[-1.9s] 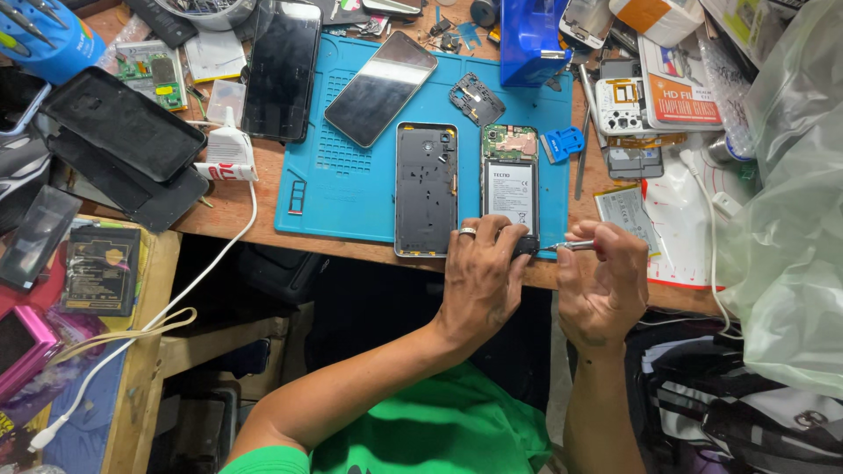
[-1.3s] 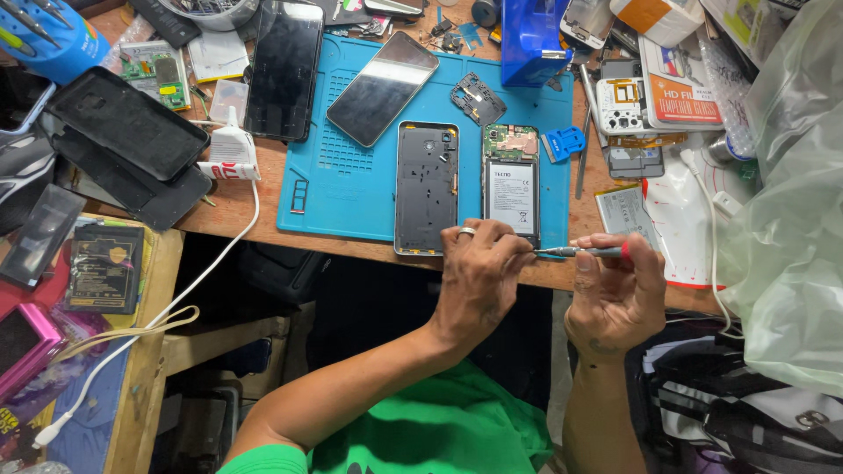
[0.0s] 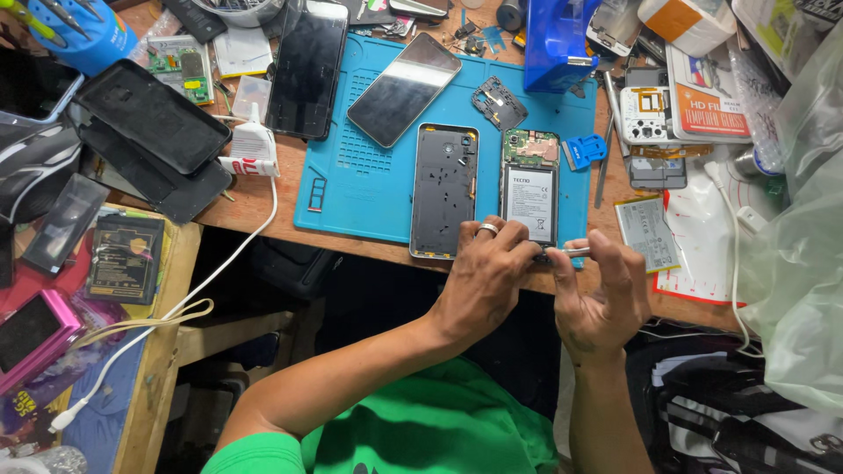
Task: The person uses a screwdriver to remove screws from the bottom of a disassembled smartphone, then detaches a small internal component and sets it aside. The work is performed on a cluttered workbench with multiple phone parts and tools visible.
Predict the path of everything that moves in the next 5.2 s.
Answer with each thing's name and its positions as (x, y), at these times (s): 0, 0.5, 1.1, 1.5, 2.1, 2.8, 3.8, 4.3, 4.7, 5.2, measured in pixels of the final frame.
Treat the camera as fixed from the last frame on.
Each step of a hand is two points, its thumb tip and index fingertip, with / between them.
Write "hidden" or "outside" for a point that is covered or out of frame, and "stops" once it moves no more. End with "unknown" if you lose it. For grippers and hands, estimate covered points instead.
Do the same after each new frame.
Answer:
red-capped precision screwdriver: (574, 252) (568, 260) (567, 260) (569, 260) (579, 254) (583, 251) (597, 259) (600, 263) stops
right hand: (556, 255)/(590, 237) (557, 258)/(587, 244) (565, 260)/(590, 243) (566, 258)/(593, 240) (569, 255)/(610, 234) (580, 257)/(627, 232) (597, 260)/(649, 242) (604, 263)/(654, 245) stops

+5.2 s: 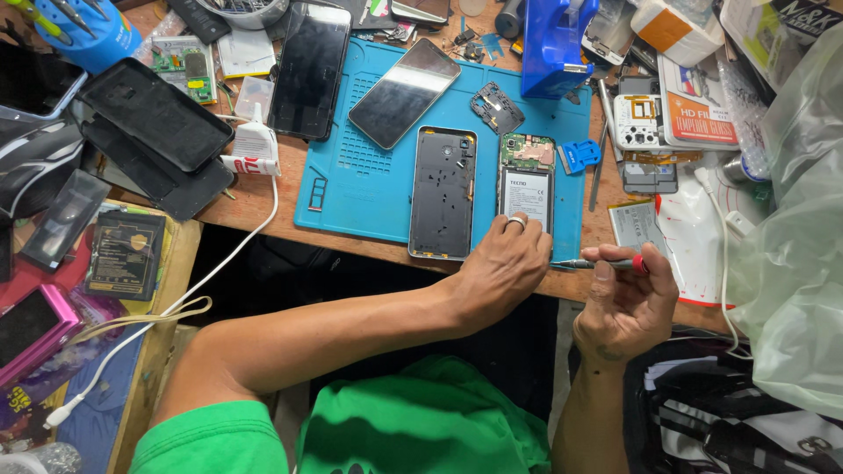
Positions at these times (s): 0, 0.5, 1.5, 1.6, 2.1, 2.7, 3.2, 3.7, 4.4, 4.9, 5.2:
red-capped precision screwdriver: (598, 265) (601, 264) (561, 252) (560, 251) (561, 252) (553, 249) (548, 250) (553, 254) stops
left hand: (526, 260)/(528, 252) (481, 227)/(482, 217) (503, 266)/(508, 238) stops
right hand: (600, 263)/(649, 245) (606, 263)/(652, 248) (560, 256)/(599, 235) (557, 255)/(595, 233) (558, 254)/(598, 234) (539, 249)/(574, 233) (533, 258)/(555, 240) (533, 256)/(558, 238) (536, 255)/(559, 239) (550, 255)/(570, 237) (550, 252)/(575, 236)

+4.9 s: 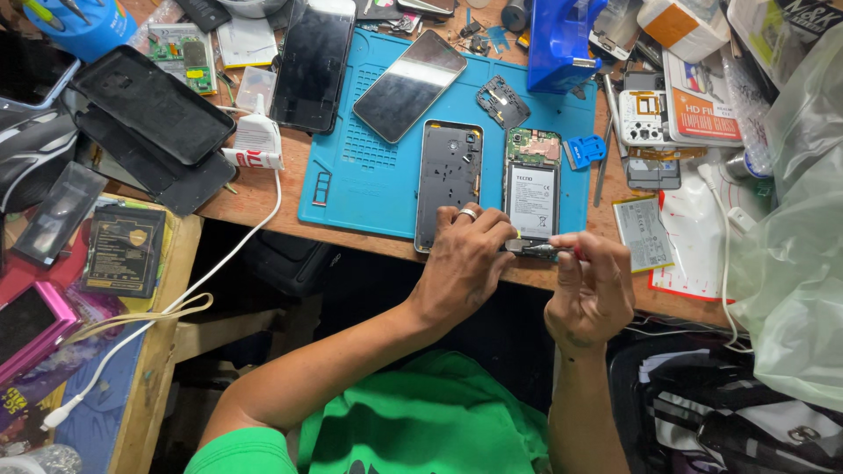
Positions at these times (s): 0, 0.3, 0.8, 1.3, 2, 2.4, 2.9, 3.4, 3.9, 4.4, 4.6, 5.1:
red-capped precision screwdriver: (560, 249) (565, 251) (574, 253) (590, 251) (573, 244) (566, 236) (565, 233) (559, 241) (559, 239) (564, 239) (563, 239) (568, 234)
left hand: (513, 258)/(514, 238) (513, 258)/(513, 238) (512, 258)/(514, 234) (507, 243)/(505, 243) (457, 239)/(459, 226) (512, 257)/(516, 241) (515, 255)/(520, 243) stops
right hand: (559, 251)/(580, 233) (560, 249)/(585, 233) (573, 257)/(616, 239) (590, 256)/(637, 242) (576, 246)/(613, 230) (557, 234)/(596, 216) (548, 241)/(589, 212) (549, 243)/(582, 225) (565, 239)/(594, 217) (565, 248)/(596, 224) (564, 239)/(602, 218) (558, 244)/(608, 216)

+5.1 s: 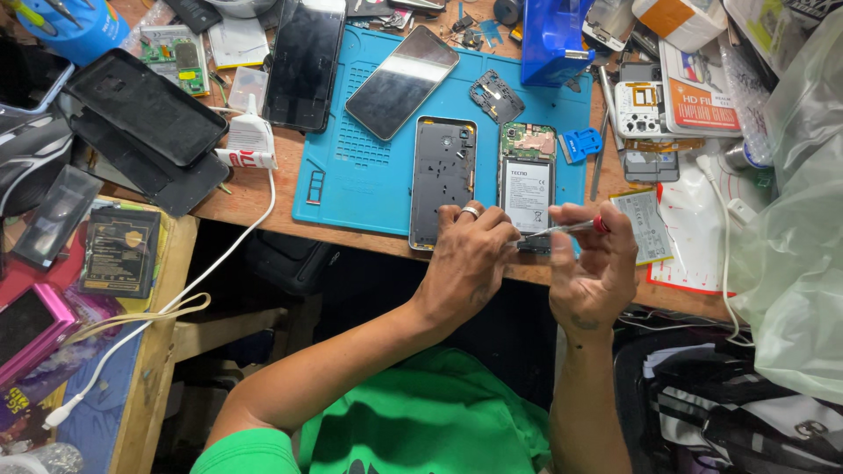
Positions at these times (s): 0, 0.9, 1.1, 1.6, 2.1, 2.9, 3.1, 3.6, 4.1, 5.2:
red-capped precision screwdriver: (564, 229) (583, 234) (591, 238) (597, 241) (594, 239) (574, 236) (574, 237) (567, 236) (562, 239) (571, 236)
left hand: (515, 248)/(515, 241) (522, 241)/(519, 240) (530, 241)/(524, 243) (518, 240)/(522, 229) (521, 235)/(522, 224) (498, 237)/(526, 227) (498, 236)/(525, 225) (503, 238)/(522, 228) (505, 237)/(522, 229) (521, 244)/(526, 245)
right hand: (554, 239)/(603, 210) (570, 238)/(638, 215) (573, 241)/(641, 222) (581, 243)/(649, 227) (579, 242)/(651, 225) (560, 239)/(619, 217) (561, 240)/(620, 219) (556, 238)/(610, 215) (553, 240)/(584, 223) (570, 239)/(608, 214)

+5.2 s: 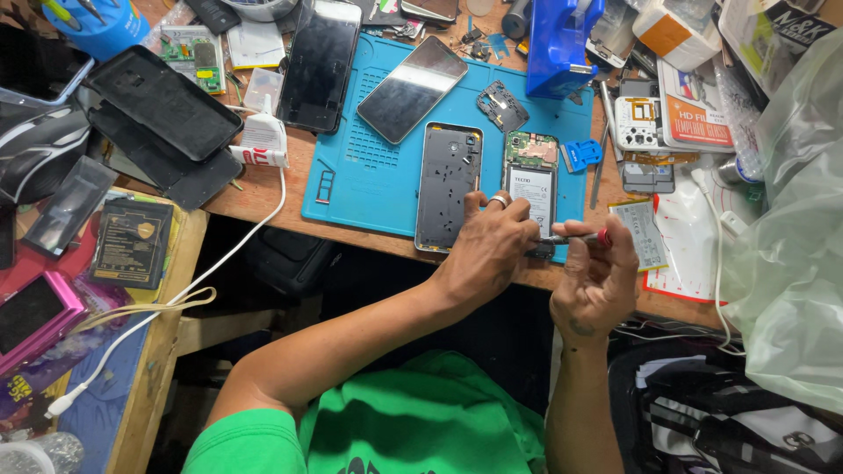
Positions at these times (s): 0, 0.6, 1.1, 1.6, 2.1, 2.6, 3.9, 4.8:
red-capped precision screwdriver: (573, 238) (616, 260) (607, 259) (582, 241) (597, 234) (547, 250) (539, 256) (539, 255)
left hand: (523, 247)/(529, 248) (527, 237)/(510, 235) (456, 210)/(462, 205) (466, 363)/(473, 343) (530, 292)/(528, 278) (499, 251)/(495, 238) (484, 243)/(497, 238) (487, 246)/(495, 239)
right hand: (572, 242)/(610, 218) (627, 265)/(682, 248) (615, 261)/(667, 240) (589, 244)/(636, 230) (579, 234)/(615, 210) (518, 253)/(532, 217) (518, 252)/(524, 223) (519, 251)/(525, 222)

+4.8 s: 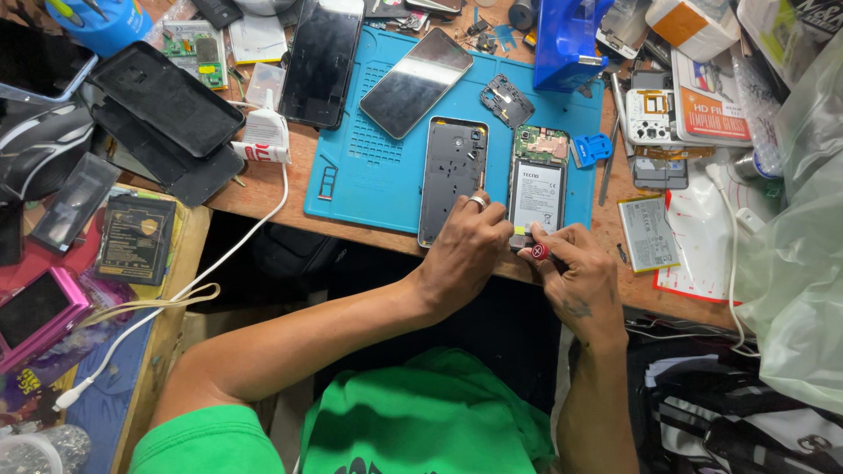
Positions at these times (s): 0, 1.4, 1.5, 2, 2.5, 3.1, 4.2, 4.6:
red-capped precision screwdriver: (547, 257) (545, 256) (547, 257) (546, 259) (546, 258) (545, 258) (579, 245) (575, 245)
left hand: (493, 246)/(501, 240) (495, 244)/(502, 238) (496, 243)/(498, 233) (497, 243)/(498, 232) (488, 246)/(496, 244) (488, 245)/(497, 246) (513, 254)/(518, 233) (510, 266)/(520, 226)
right hand: (525, 252)/(532, 222) (526, 251)/(531, 223) (526, 252)/(532, 224) (525, 253)/(531, 224) (524, 252)/(532, 224) (528, 252)/(531, 224) (557, 245)/(564, 240) (538, 258)/(561, 246)

